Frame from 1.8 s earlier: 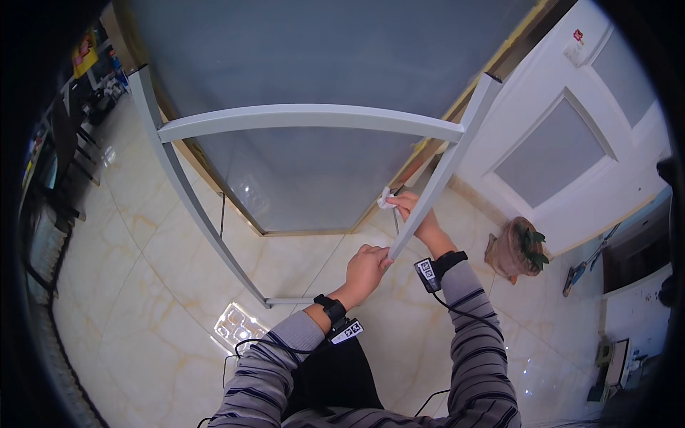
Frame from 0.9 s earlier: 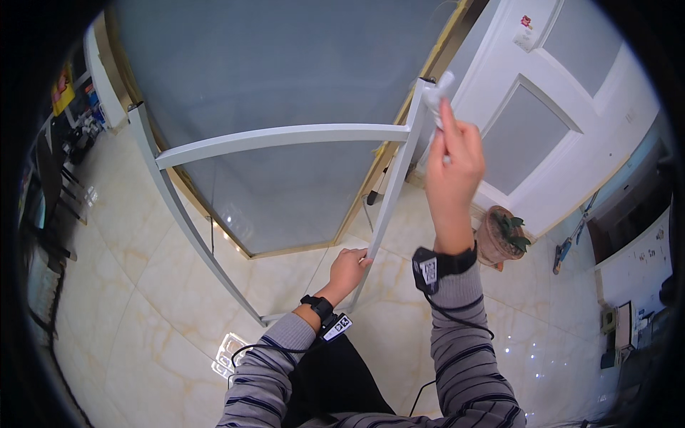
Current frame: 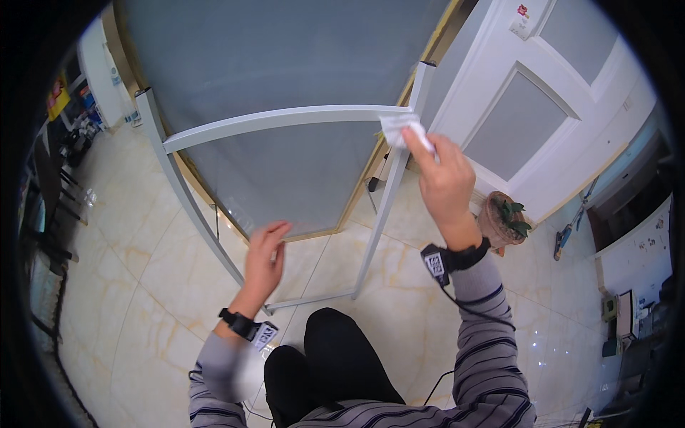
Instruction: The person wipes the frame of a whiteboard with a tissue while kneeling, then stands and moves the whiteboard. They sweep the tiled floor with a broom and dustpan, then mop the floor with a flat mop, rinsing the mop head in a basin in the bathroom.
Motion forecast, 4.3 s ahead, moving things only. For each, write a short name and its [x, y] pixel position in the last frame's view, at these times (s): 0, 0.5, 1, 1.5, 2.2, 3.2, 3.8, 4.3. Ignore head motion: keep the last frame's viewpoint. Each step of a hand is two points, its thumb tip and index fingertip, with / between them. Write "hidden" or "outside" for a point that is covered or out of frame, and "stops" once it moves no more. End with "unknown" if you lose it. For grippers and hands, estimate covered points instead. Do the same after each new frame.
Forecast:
white tissue: [402, 129] [398, 139] [408, 144] [401, 159] [383, 239] [361, 294] [360, 302] [356, 287]
gold-framed whiteboard with stand: [287, 80] [287, 80] [287, 80] [287, 80] [284, 143] [291, 157] [286, 157] [281, 173]
left hand: [280, 244]/[288, 226] [178, 232]/[174, 215] [189, 217]/[186, 204] [206, 219]/[209, 211] [199, 225]/[201, 216] stops
right hand: [427, 157]/[411, 135] [400, 157]/[403, 141] [404, 148]/[422, 147] [401, 161]/[416, 177] [376, 239]/[385, 242] [359, 295]/[364, 297] [355, 304]/[358, 304] [360, 291]/[361, 283]

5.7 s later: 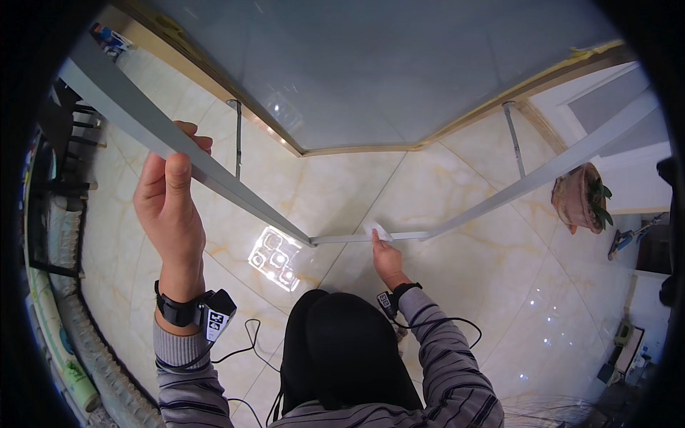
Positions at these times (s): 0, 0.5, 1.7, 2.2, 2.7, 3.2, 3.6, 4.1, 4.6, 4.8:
white tissue: [377, 230] [330, 236] [341, 251] [343, 240] [325, 235] [403, 228] [423, 225] [435, 254] [419, 240] [415, 232]
gold-framed whiteboard with stand: [359, 53] [357, 51] [365, 38] [364, 37] [368, 42] [367, 41] [371, 41] [371, 39] [373, 47] [371, 48]
left hand: [177, 157]/[191, 130] [179, 156]/[194, 132] [191, 148]/[202, 126] [194, 146]/[205, 126] [185, 151]/[200, 128] [183, 149]/[195, 126] [182, 146]/[193, 123] [179, 146]/[191, 125] [166, 149]/[180, 127] [166, 151]/[179, 129]
right hand: [379, 249]/[376, 229] [332, 251]/[324, 235] [343, 254]/[341, 254] [345, 238]/[344, 241] [332, 245]/[332, 241] [404, 242]/[405, 240] [418, 235]/[420, 235] [433, 257]/[434, 259] [415, 238]/[414, 239] [412, 235]/[413, 238]

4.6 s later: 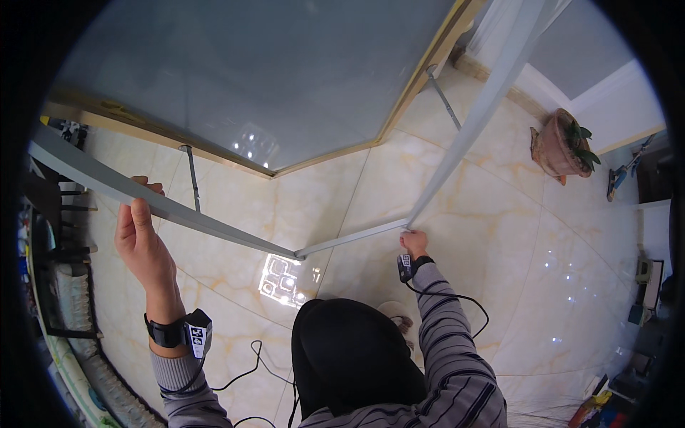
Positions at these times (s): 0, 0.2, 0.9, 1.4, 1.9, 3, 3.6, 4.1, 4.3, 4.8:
white tissue: [406, 230] [399, 223] [336, 252] [310, 260] [299, 262] [295, 256] [292, 187] [334, 184] [362, 175] [388, 147]
gold-framed whiteboard with stand: [278, 64] [278, 66] [269, 76] [248, 70] [240, 80] [243, 64] [250, 1] outside outside [217, 42]
left hand: [134, 199]/[143, 180] [135, 201]/[142, 181] [140, 199]/[148, 180] [144, 201]/[155, 180] [146, 201]/[157, 182] [151, 196]/[161, 179] [161, 189]/[172, 178] [170, 193]/[179, 182] [167, 197]/[175, 187] [149, 209]/[162, 198]
right hand: [401, 229]/[400, 231] [397, 227]/[399, 230] [335, 255]/[338, 255] [309, 264]/[311, 267] [302, 261]/[303, 263] [301, 254]/[296, 255] [304, 194]/[298, 191] [336, 183]/[337, 183] [365, 170]/[364, 171] [386, 150]/[390, 145]

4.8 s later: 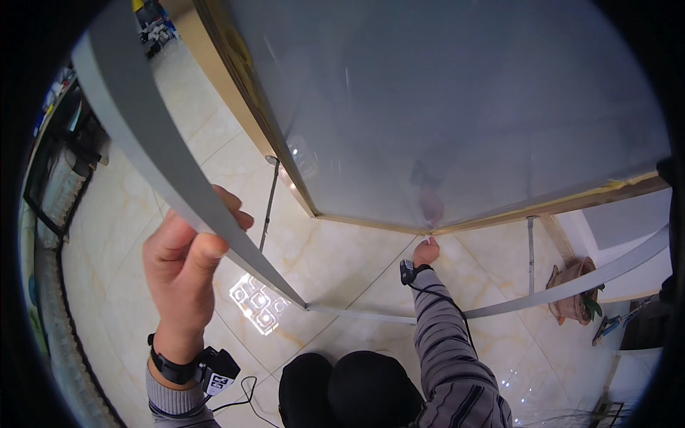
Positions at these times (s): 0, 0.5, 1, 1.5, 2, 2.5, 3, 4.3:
white tissue: [429, 238] [424, 234] [408, 233] [366, 221] [320, 218] [323, 216] [376, 223] [330, 222]
left hand: [224, 243]/[236, 222] [217, 245]/[231, 227] [220, 249]/[237, 234] [232, 263]/[240, 235] [224, 247]/[236, 220] [219, 237]/[235, 218] [214, 220]/[230, 200] [237, 205]/[250, 191]
right hand: [426, 240]/[431, 237] [410, 245]/[420, 236] [394, 238]/[403, 231] [351, 235]/[362, 223] [316, 235]/[317, 222] [325, 230]/[325, 215] [376, 239]/[377, 224] [329, 231]/[330, 225]

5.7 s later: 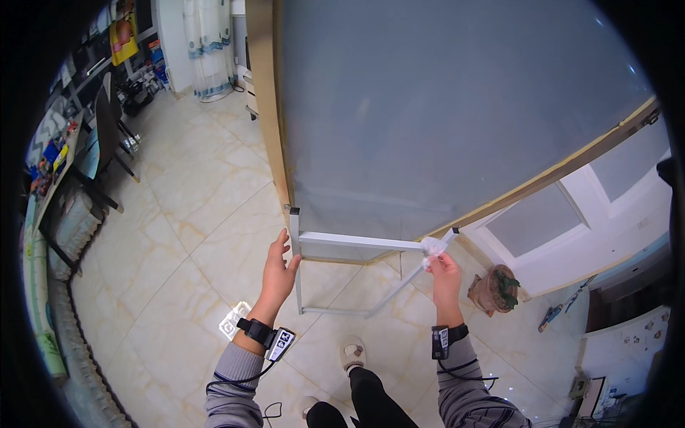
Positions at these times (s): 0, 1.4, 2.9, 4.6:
white tissue: [432, 249] [348, 264] outside outside
left hand: [299, 259]/[284, 230] [273, 331]/[274, 318] [492, 269]/[489, 268] [566, 387]/[564, 391]
right hand: [429, 259]/[428, 251] [355, 267]/[346, 265] outside outside

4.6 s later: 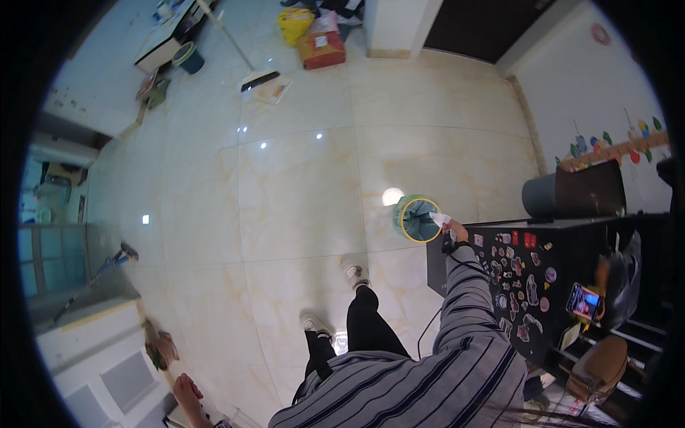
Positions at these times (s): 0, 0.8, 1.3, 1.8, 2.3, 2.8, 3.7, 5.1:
left hand: [182, 374]/[190, 385] outside outside outside outside outside outside outside
right hand: [443, 221]/[443, 224] [293, 226]/[293, 225] [203, 283]/[207, 288] [160, 353]/[168, 354] [180, 424]/[181, 424] outside outside outside

